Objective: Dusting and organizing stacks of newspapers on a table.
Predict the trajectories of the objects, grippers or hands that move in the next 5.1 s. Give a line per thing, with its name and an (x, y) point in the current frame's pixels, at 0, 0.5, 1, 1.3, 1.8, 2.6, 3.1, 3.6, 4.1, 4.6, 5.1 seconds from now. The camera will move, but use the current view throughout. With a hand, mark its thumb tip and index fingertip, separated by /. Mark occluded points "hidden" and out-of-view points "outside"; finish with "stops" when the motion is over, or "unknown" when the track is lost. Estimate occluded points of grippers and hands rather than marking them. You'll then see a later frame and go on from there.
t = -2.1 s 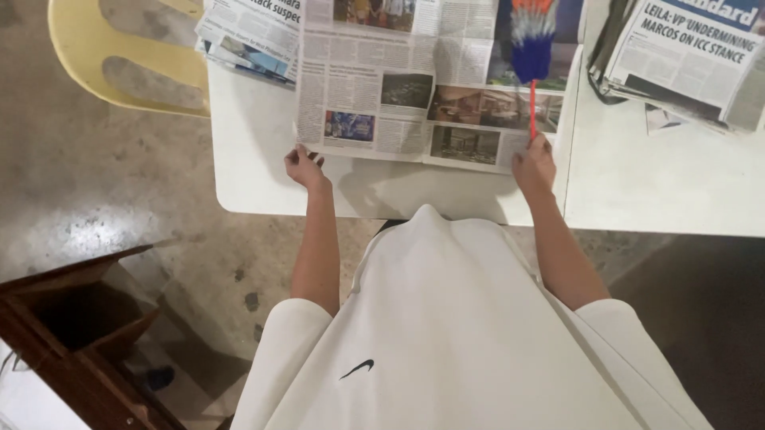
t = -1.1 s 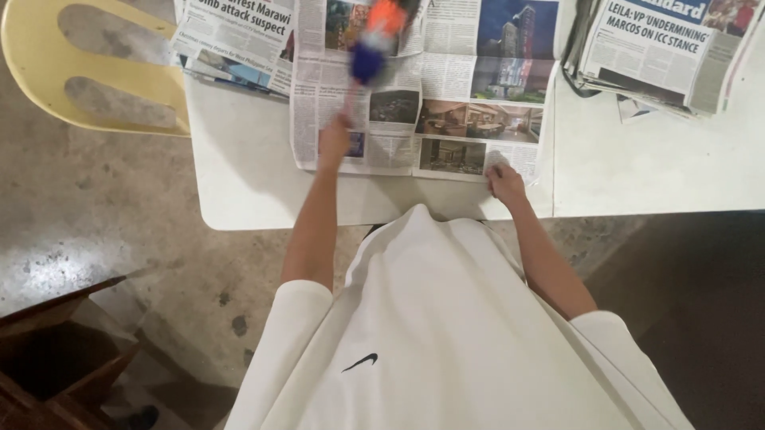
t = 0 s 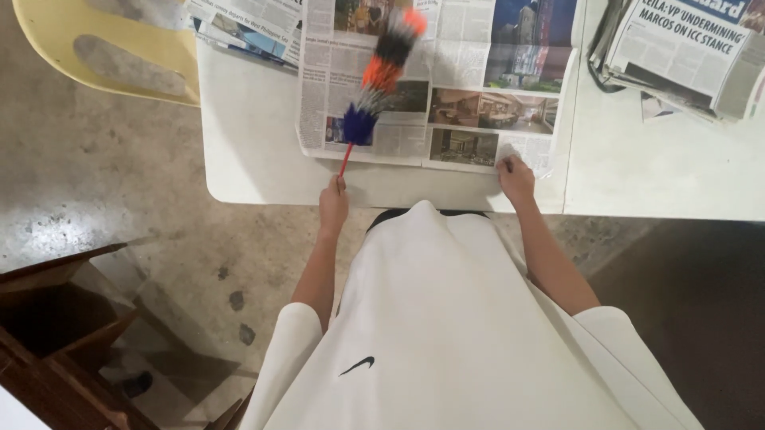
multicolored feather duster: (365, 110) (333, 70) (450, 41) (567, 53) (558, 84) (518, 16) (540, 42) (567, 16) (497, 48) (490, 18) outside
open newspaper: (435, 60) (435, 60) (435, 60) (435, 60) (435, 60) (435, 60) outside (483, 24) (457, 42) outside outside
left hand: (342, 179)/(344, 185) (350, 152)/(365, 164) (429, 145)/(437, 135) (410, 161)/(413, 146) (403, 151)/(405, 137) (481, 156)/(485, 131) (486, 144)/(487, 132) (459, 113)/(459, 107) (341, 114)/(335, 111) (362, 95)/(357, 82) (445, 97)/(455, 101)
right hand: (500, 163)/(500, 165) (472, 165)/(470, 161) (460, 144)/(460, 139) (526, 149)/(527, 144) (551, 184)/(554, 181) (540, 98)/(527, 108) (557, 142)/(545, 153) (569, 131)/(551, 140) (511, 147)/(504, 157) (489, 131)/(479, 138) (484, 141)/(477, 134)

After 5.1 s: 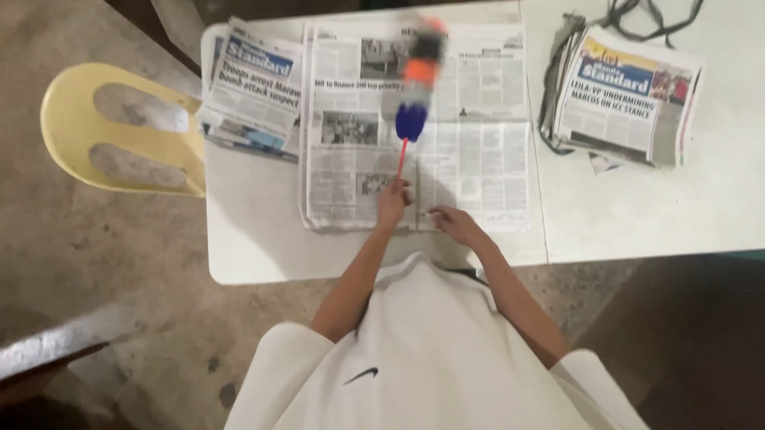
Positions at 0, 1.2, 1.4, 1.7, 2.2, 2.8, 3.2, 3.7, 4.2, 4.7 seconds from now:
multicolored feather duster: (414, 107) (333, 175) (290, 176) (377, 142) (474, 89) (435, 183) (479, 157) (479, 162) (487, 149) (402, 157)
open newspaper: (417, 122) (417, 122) (417, 122) (417, 122) (417, 122) (417, 122) (417, 122) (353, 141) (349, 149) (342, 143)
left hand: (400, 183)/(410, 185) (321, 240)/(329, 245) (320, 235)/(331, 238) (397, 209)/(393, 200) (361, 213)/(348, 198) (398, 211)/(400, 198) (426, 225)/(427, 214) (420, 214)/(421, 211) (339, 187)/(334, 185) (265, 210)/(266, 210)
right hand: (436, 219)/(430, 213) (459, 208)/(462, 205) (439, 213)/(442, 210) (398, 204)/(395, 205) (494, 150)/(484, 155) (495, 212)/(494, 217) (514, 218)/(505, 227) (513, 223)/(503, 232) (512, 212)/(508, 222) (429, 216)/(425, 225)

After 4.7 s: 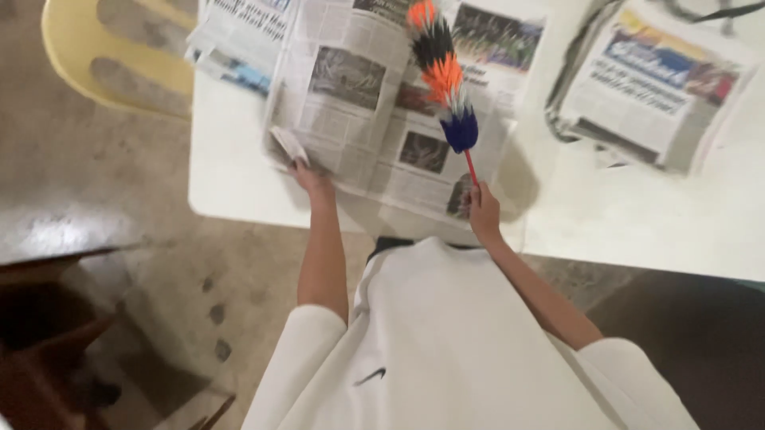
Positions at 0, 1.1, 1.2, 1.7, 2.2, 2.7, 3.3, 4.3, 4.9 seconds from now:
multicolored feather duster: (455, 117) (431, 113) (396, 119) (374, 83) (344, 124) (352, 156) (406, 104) (469, 157) (540, 115)
open newspaper: (399, 91) (435, 103) stops
left hand: (298, 155)/(298, 155) (397, 176)/(405, 172) (423, 176)/(424, 174) (349, 139)/(356, 139) (337, 185)/(341, 185) (336, 209)/(342, 218) (411, 184)/(406, 166) (412, 177)/(409, 164) (466, 201)/(472, 186)
right hand: (474, 186)/(467, 195) (436, 186)/(422, 191) (429, 184)/(421, 185) (479, 210)/(474, 210) (478, 208)/(473, 210) (464, 198)/(461, 198) (443, 187)/(443, 182) (532, 221)/(531, 216) (540, 203)/(531, 213)

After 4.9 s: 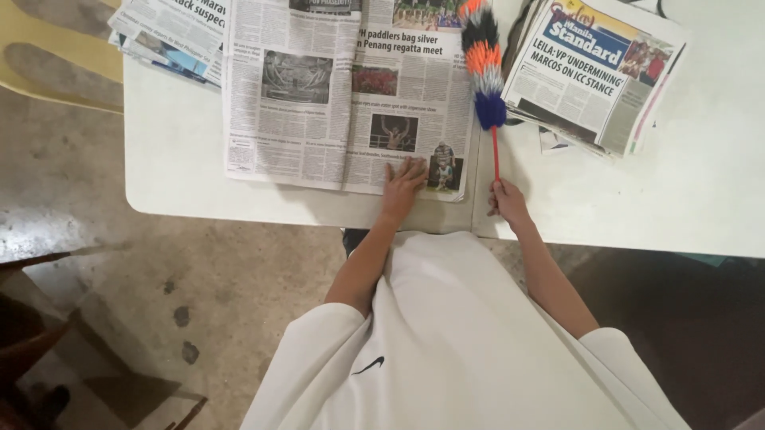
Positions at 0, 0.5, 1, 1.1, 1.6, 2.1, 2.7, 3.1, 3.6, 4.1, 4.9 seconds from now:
multicolored feather duster: (489, 96) (527, 56) (429, 31) (402, 25) (450, 45) (496, 71) (546, 125) (343, 92) (369, 98) (325, 113) (302, 169)
open newspaper: (351, 76) (344, 82) (330, 81) (327, 80) (328, 81) (334, 104) stops
left hand: (426, 186)/(431, 171) (369, 145)/(369, 144) (360, 144)/(354, 141) (367, 148)/(360, 143) (381, 149)/(378, 145) (326, 133)/(325, 129) (239, 176)/(233, 178) (380, 174)/(382, 174) (310, 144)/(316, 147) (295, 183)/(296, 172) (280, 231)/(284, 236)
right hand: (496, 182)/(489, 192) (493, 156)/(481, 165) (437, 138)/(430, 146) (417, 132)/(416, 135) (417, 150)/(424, 160) (441, 158)/(446, 167) (494, 195)/(477, 200) (370, 189)/(366, 189) (415, 210)/(420, 182) (409, 210)/(415, 185) (406, 196)/(406, 177)

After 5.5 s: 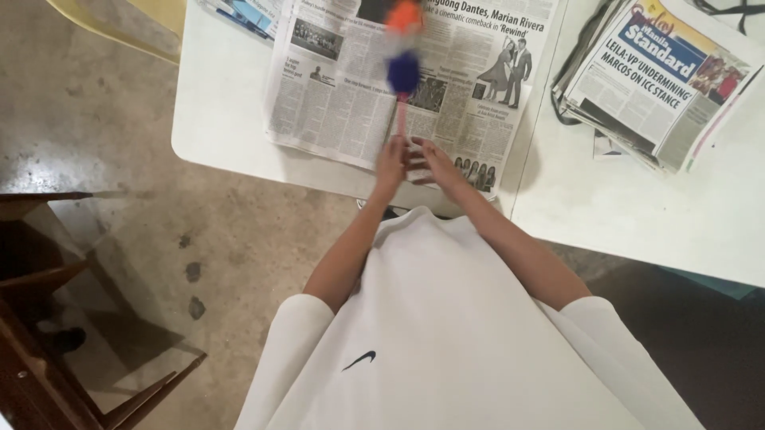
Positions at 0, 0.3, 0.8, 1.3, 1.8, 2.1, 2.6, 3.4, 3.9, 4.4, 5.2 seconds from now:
multicolored feather duster: (404, 57) (491, 101) (470, 49) (467, 131) (511, 160) (494, 168) (543, 174) (558, 156) (513, 118) (428, 101) (382, 85)
open newspaper: (406, 64) (406, 64) (406, 64) (406, 64) (406, 64) (406, 64) (406, 64) (435, 79) (394, 82) (371, 97) (371, 97)
left hand: (399, 139)/(401, 140) (426, 163)/(429, 151) (382, 154)/(390, 136) (386, 143)/(390, 120) (395, 145)/(393, 121) (396, 152)/(392, 124) (442, 165)/(447, 161) (429, 152)/(424, 142) (291, 161)/(287, 150) (347, 148)/(324, 118) (376, 148)/(374, 142)
right hand: (407, 136)/(408, 137) (425, 147)/(432, 139) (502, 119)/(502, 111) (508, 191)/(508, 185) (511, 230)/(509, 225) (501, 231)/(498, 230) (531, 242)/(525, 239) (545, 229)/(539, 221) (498, 195)/(496, 181) (419, 181)/(422, 165) (393, 181)/(399, 170)

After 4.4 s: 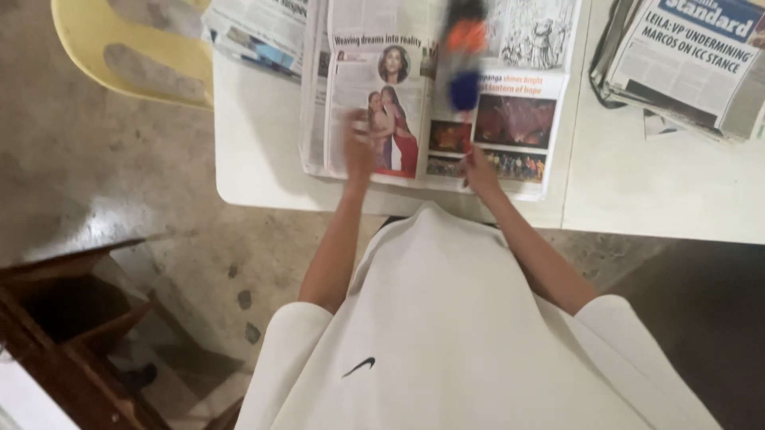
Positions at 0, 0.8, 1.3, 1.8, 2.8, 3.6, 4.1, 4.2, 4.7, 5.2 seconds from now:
multicolored feather duster: (464, 76) (415, 68) (311, 54) (305, 94) (413, 81) (467, 42) (465, 86) (458, 99) (552, 74) (570, 73)
left hand: (386, 138)/(361, 111) (416, 132)/(412, 127) (348, 108)/(342, 104) (324, 154)/(335, 157) (434, 145)/(434, 139) (386, 152)/(381, 132) (410, 142)/(412, 137) (437, 156)/(441, 143) (459, 132)/(462, 130) (472, 120)/(474, 118)
right hand: (463, 161)/(464, 143) (436, 163)/(441, 152) (472, 183)/(477, 169) (471, 182)/(476, 168) (441, 181)/(436, 183) (509, 136)/(507, 130) (510, 170)/(515, 165) (511, 173)/(516, 168) (519, 175)/(517, 174) (520, 176)/(517, 175)

